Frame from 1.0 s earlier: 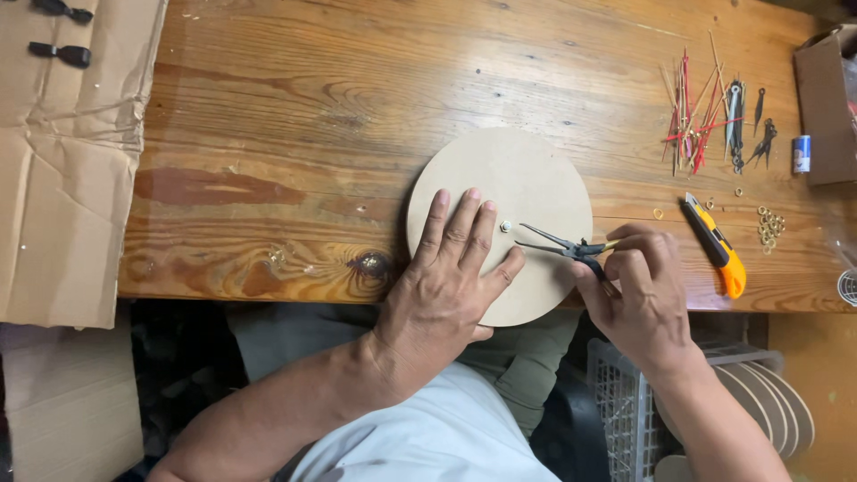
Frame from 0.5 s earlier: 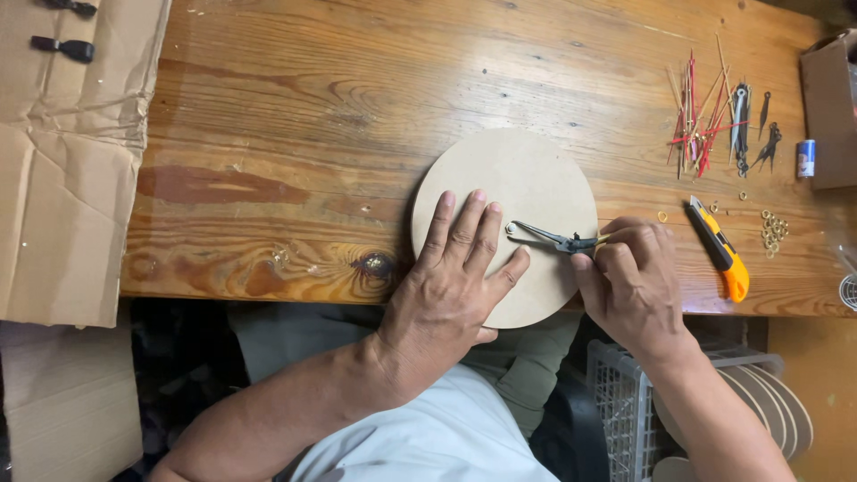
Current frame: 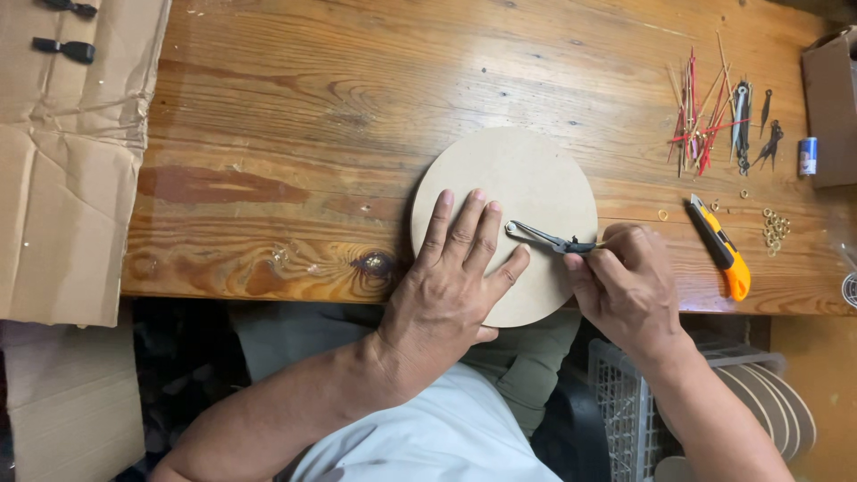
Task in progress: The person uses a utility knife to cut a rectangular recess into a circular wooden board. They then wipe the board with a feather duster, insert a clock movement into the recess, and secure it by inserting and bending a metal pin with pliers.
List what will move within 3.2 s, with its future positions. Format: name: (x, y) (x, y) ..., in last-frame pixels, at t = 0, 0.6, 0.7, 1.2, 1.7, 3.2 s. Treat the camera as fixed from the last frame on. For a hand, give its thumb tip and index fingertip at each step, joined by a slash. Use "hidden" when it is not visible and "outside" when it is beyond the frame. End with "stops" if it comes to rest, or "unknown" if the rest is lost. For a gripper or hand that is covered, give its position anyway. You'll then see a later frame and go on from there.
needle-nose pliers: (565, 246) (557, 259) (557, 261) (573, 258) (574, 220) (557, 256)
right hand: (573, 257)/(595, 269) (565, 271)/(589, 291) (563, 272)/(586, 294) (579, 267)/(600, 287) (584, 225)/(613, 225) (562, 267)/(591, 291)

